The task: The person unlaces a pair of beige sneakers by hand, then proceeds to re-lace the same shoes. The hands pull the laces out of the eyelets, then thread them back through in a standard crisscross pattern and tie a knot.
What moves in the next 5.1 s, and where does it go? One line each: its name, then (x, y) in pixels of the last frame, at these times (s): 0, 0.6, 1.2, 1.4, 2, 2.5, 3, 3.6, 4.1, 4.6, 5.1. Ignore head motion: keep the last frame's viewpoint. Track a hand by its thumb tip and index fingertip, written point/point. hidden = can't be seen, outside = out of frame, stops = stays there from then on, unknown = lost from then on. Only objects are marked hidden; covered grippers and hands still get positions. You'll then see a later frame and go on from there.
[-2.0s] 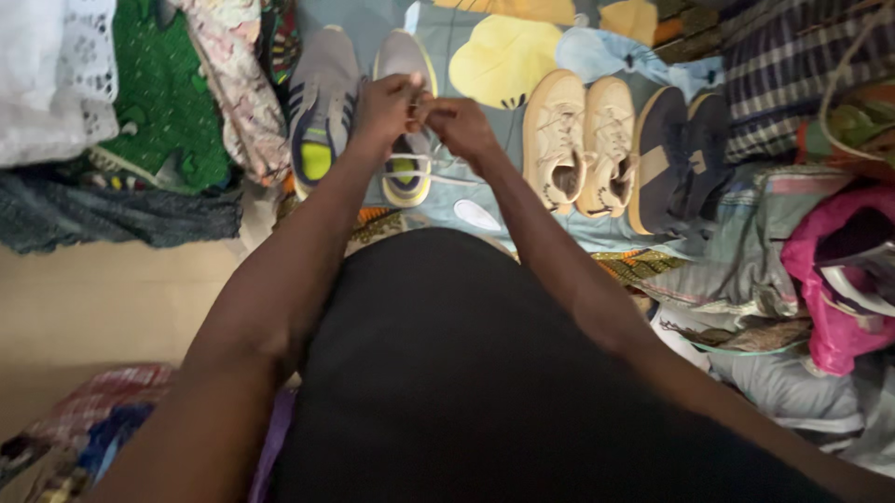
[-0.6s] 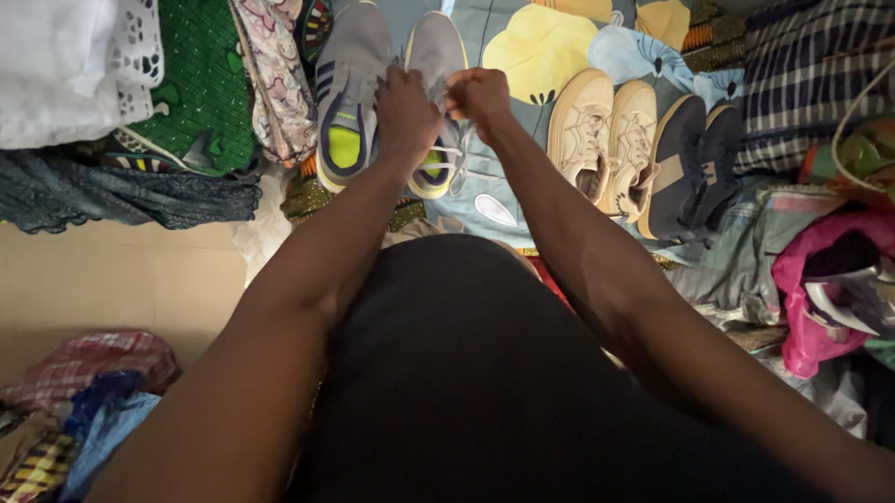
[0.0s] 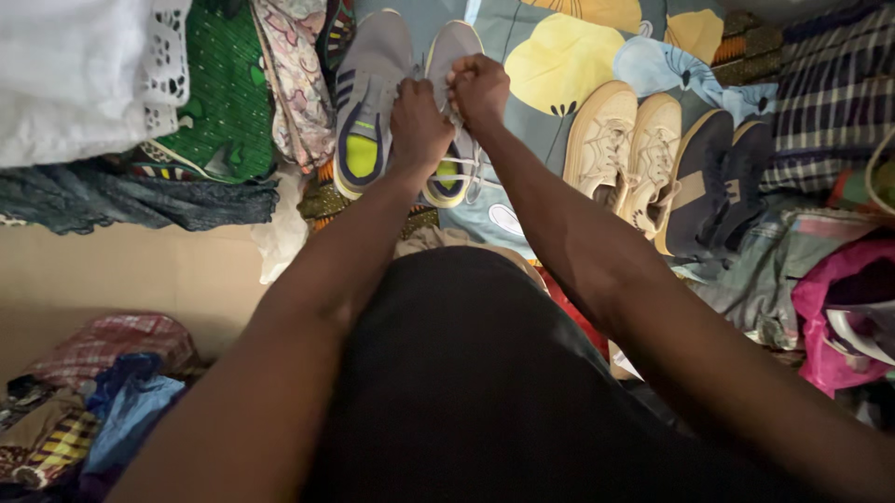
gray shoelace: (463, 140) (466, 158) (461, 161) (455, 115) (457, 128) (459, 126) (447, 113) (452, 164) (443, 154) stops
left hand: (442, 120)/(430, 92) (449, 113)/(445, 92) (455, 123)/(442, 85) (452, 107)/(441, 85) (454, 109)/(450, 85) (445, 111)/(447, 89) (438, 108)/(443, 92) (450, 105)/(440, 101) (442, 82)/(426, 75) (440, 83)/(428, 85) (452, 87)/(433, 87)
right hand: (463, 73)/(453, 69) (450, 79)/(455, 72) (451, 79)/(453, 74) (455, 77)/(462, 74) (463, 88)/(464, 75) (480, 94)/(472, 72) (449, 109)/(450, 99) (449, 103)/(452, 99) stops

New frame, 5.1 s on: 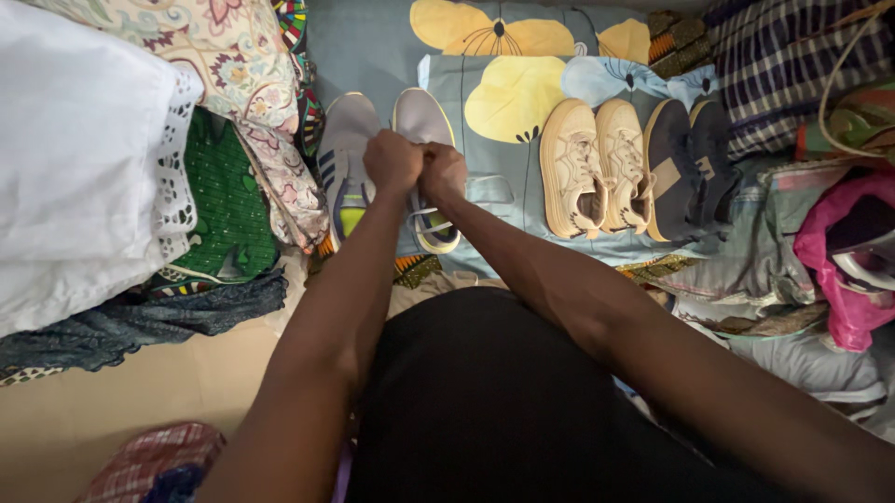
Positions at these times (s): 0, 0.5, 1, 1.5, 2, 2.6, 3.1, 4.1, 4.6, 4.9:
gray sneaker with navy stripes: (428, 169) (426, 173) (411, 169) (411, 169) (411, 169) (406, 170) (411, 171) stops
gray shoelace: (428, 207) (430, 210) (407, 172) (407, 205) (418, 190) (439, 181) (455, 181) (434, 131) (417, 120) (448, 122)
left hand: (418, 142)/(401, 146) (418, 149)/(402, 146) (387, 148)/(389, 148) (399, 181)/(409, 171) (388, 204)/(385, 200) (415, 202)/(424, 187) (410, 220)/(403, 217) (400, 137)/(392, 129) (381, 149)/(383, 134) (411, 173)/(426, 158)
right hand: (420, 152)/(420, 149) (416, 159)/(414, 154) (426, 246)/(427, 252) (409, 187)/(414, 200) (453, 185)/(452, 179) (467, 181)/(461, 184) (505, 123)/(494, 130) (543, 105)/(539, 117) (498, 118)/(489, 112) (449, 157)/(454, 140)

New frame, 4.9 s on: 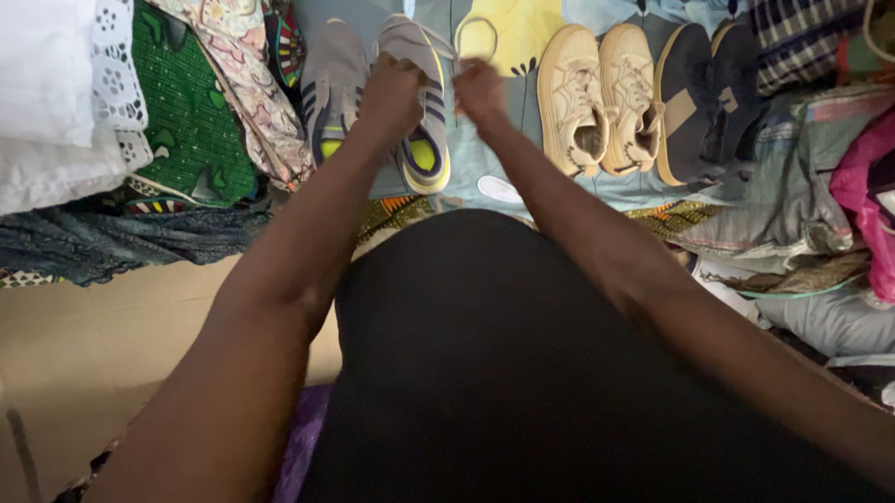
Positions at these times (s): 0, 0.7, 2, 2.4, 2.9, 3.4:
gray sneaker with navy stripes: (415, 105) (423, 112) (432, 109) stops
gray shoelace: (450, 46) (460, 50) (461, 61) (457, 61) (460, 54) (452, 51)
left hand: (410, 100)/(426, 83) (415, 88)/(412, 85) (432, 81)/(435, 71) (432, 83)/(433, 74) (437, 73)/(434, 72) (448, 127)/(433, 116)
right hand: (453, 85)/(458, 67) (431, 124)/(433, 102) (450, 119)/(445, 95) (449, 118)/(444, 92) (457, 109)/(455, 86) (452, 104)/(446, 68)

